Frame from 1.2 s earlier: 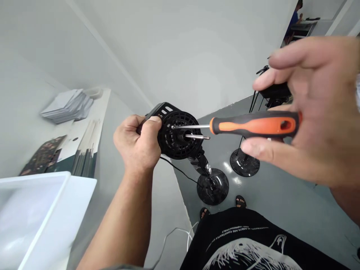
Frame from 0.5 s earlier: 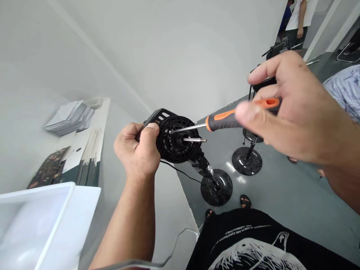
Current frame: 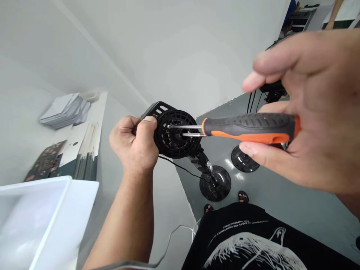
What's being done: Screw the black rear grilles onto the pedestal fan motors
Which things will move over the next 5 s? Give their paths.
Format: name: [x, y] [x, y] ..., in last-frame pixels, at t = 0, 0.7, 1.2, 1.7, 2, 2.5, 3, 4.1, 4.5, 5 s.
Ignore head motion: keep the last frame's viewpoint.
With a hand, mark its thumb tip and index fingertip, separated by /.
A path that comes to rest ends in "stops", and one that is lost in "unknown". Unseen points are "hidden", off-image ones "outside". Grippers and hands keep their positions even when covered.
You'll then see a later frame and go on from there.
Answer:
orange and black screwdriver: [233, 127] [227, 111] [230, 112] [232, 112] [234, 113] [233, 118] [232, 113] [232, 116] [232, 115] [229, 117]
right hand: [232, 139]/[244, 84] [241, 104]/[257, 86] unknown

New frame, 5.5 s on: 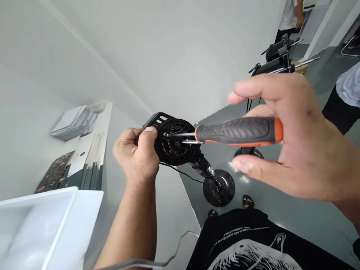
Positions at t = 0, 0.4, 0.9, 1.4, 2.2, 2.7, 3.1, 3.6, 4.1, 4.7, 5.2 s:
orange and black screwdriver: [226, 133] [224, 126] [226, 130] [223, 130] [225, 129] [221, 127] [223, 127] [223, 122] [222, 116] [220, 118] [218, 122]
right hand: [230, 152]/[226, 115] [231, 143]/[231, 101] [229, 143]/[224, 106] [233, 141]/[215, 115] [224, 143]/[215, 102] [230, 130]/[225, 118] [231, 131]/[221, 111] [223, 123]/[226, 111] [218, 123]/[227, 107] [205, 129]/[223, 100] [204, 131]/[219, 113]

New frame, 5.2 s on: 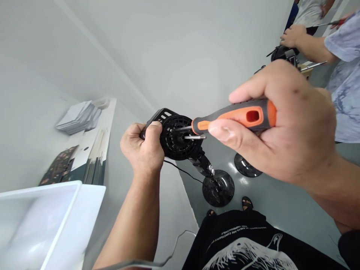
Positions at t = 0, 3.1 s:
orange and black screwdriver: [225, 120] [231, 115]
black round rear grille: [178, 137] [170, 136]
small silver screw: [172, 130] [164, 130]
left hand: [156, 124]/[153, 136] [177, 161]/[142, 133]

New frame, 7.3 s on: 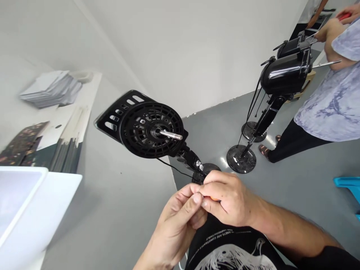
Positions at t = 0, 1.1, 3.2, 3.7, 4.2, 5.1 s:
orange and black screwdriver: [209, 197] [217, 195] hidden hidden [246, 168] [219, 163]
small silver screw: hidden hidden [199, 193] [181, 184] [168, 150] [156, 142]
left hand: [203, 191]/[199, 204] [209, 187]/[200, 203] [204, 191]/[195, 209] [189, 181]/[173, 204] [128, 120]/[110, 128] [132, 111]/[119, 117]
right hand: [198, 196]/[201, 201] [208, 188]/[209, 198] unknown

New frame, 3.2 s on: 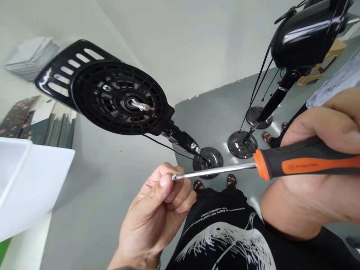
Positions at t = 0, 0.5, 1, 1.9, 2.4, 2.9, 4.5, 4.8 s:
orange and black screwdriver: hidden hidden [232, 153] [197, 144] [183, 138] [208, 153] [185, 148] [185, 142]
black round rear grille: [120, 98] [120, 98] [130, 102] [133, 103] [139, 103] [145, 103] hidden [157, 104]
small silver screw: [177, 177] [159, 165] [127, 122] [103, 108] hidden [94, 112] [65, 126] [73, 127]
left hand: [180, 176]/[172, 194] [164, 163]/[152, 186] [95, 87]/[78, 97] [97, 74]/[88, 83] unknown

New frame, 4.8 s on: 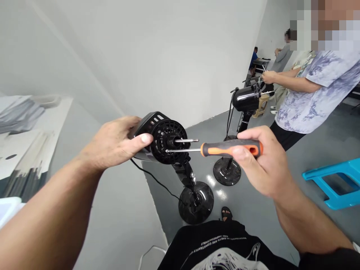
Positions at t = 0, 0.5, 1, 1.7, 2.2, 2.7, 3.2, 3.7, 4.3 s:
right hand: [233, 154]/[240, 140] [233, 160]/[238, 143] [231, 160]/[238, 137] [231, 154]/[237, 140] [231, 157]/[237, 138] [235, 153]/[239, 138] [234, 152]/[241, 140] [232, 160]/[240, 136] [229, 158]/[236, 134]

